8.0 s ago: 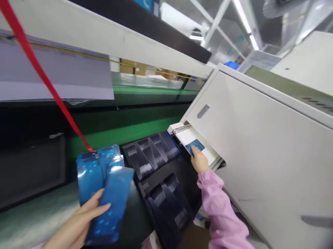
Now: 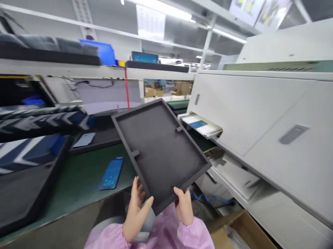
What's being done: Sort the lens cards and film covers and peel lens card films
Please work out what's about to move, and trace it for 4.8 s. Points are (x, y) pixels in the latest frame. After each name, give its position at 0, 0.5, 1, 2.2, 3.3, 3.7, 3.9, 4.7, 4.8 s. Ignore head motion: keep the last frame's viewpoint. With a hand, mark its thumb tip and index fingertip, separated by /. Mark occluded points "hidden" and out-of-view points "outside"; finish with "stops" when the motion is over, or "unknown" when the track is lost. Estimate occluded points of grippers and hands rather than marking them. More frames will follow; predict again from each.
phone back cover with blue film: (112, 173) (112, 173) (112, 173) (112, 173) (112, 173) (120, 170) (119, 171) (120, 159) (119, 156)
empty black foam tray: (160, 152) (186, 154) (190, 153) (180, 145) stops
stack of white covers with blue film: hidden (148, 135) (148, 134) (142, 135) (141, 135) stops
left hand: (149, 194)/(135, 177) (171, 166)/(169, 158) (162, 144)/(164, 140) (147, 148)/(147, 140) unknown
right hand: (175, 187)/(179, 176) (197, 170)/(197, 169) (201, 168)/(198, 167) (144, 137)/(148, 137) (134, 133)/(146, 129) (132, 135)/(139, 127) (122, 157)/(123, 148) (131, 150)/(131, 150) (134, 150)/(131, 153)

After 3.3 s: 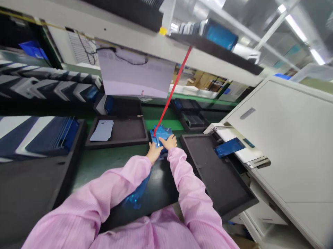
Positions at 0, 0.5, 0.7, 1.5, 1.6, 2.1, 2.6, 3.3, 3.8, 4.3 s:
phone back cover with blue film: (137, 192) (139, 181) (138, 182) (150, 179) (149, 174) (171, 177) (179, 182) (163, 178) (168, 170) (185, 176)
empty black foam tray: (217, 173) (217, 173) (217, 173) (217, 173) (217, 173) (217, 173) (217, 173) (209, 171) (212, 164) (213, 168)
phone back cover with blue film: (229, 147) (229, 147) (229, 147) (229, 147) (229, 147) (226, 144) (180, 181) (163, 176) (168, 169) (186, 176)
right hand: (160, 138)/(173, 135) (164, 147)/(174, 138) (153, 180)/(155, 167) (178, 188)/(171, 180) (180, 187)/(171, 184) (225, 148)/(224, 149) (198, 180)/(188, 173) (199, 189)/(194, 174) (195, 179)/(200, 165) (182, 176)/(187, 163)

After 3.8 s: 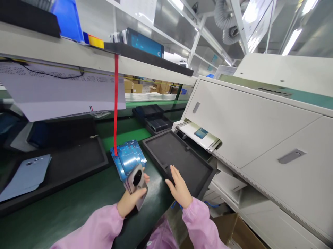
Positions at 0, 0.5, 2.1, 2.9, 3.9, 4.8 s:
phone back cover with blue film: (136, 187) (157, 184) (153, 147) stops
phone back cover with blue film: (136, 185) (159, 183) (154, 146) stops
stack of white covers with blue film: (131, 156) (131, 156) (131, 156) (121, 180) (81, 207) (100, 211)
left hand: (145, 189)/(145, 171) (162, 204)/(154, 176) (128, 171)/(124, 161) (129, 200)/(94, 175) (103, 220)/(109, 196) (95, 203)/(92, 195)
right hand: (166, 183)/(168, 167) (151, 188)/(154, 170) (129, 153)/(135, 152) (116, 198)/(119, 187) (72, 240)/(93, 177) (96, 192)/(99, 178)

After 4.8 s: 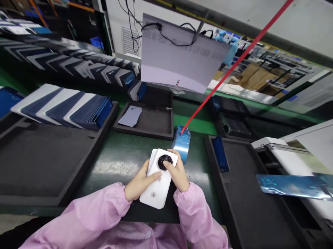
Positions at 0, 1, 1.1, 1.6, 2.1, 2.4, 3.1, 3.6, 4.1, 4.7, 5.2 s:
stack of white covers with blue film: (159, 178) (154, 185) (154, 185) (150, 174) (148, 173) (147, 171) (157, 183) (156, 172) (156, 175) (159, 175) (159, 172)
left hand: (161, 171)/(158, 161) (159, 171)/(151, 153) (159, 171)/(151, 153) (153, 168)/(145, 148) (151, 166)/(145, 147) (149, 162)/(143, 145) (155, 167)/(153, 151) (161, 185)/(166, 165) (160, 190)/(169, 174) (161, 173)/(158, 153) (155, 169)/(159, 160)
right hand: (164, 163)/(168, 152) (163, 167)/(168, 153) (163, 166)/(167, 154) (161, 159)/(162, 155) (160, 156)/(160, 157) (154, 170)/(149, 168) (162, 174)/(167, 147) (162, 164)/(177, 136) (163, 170)/(162, 148) (166, 161)/(171, 145) (172, 158)/(170, 151)

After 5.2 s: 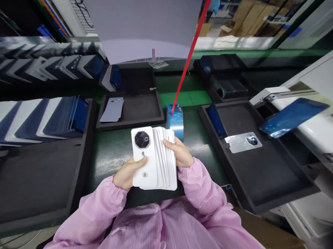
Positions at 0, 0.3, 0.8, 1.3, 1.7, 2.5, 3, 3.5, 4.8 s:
stack of white covers with blue film: (154, 158) (154, 160) (155, 161) (157, 165) (154, 161) (143, 163) (137, 160) (133, 157) (156, 151)
white phone cover with black lens: hidden hidden hidden hidden hidden hidden (145, 147) (144, 110) (136, 110)
left hand: (149, 157)/(153, 146) (147, 158)/(153, 149) (147, 167)/(155, 158) (150, 172)/(157, 163) (149, 169)/(154, 160) (139, 167)/(143, 154) (131, 162)/(137, 150) (125, 162)/(132, 150) (145, 156)/(162, 144)
right hand: (162, 141)/(160, 134) (170, 133)/(161, 130) (165, 161)/(164, 127) (167, 163)/(164, 131) (176, 143)/(177, 140) (156, 141)/(158, 146) (160, 127)/(163, 132) (152, 103)/(157, 99) (158, 145)/(159, 140)

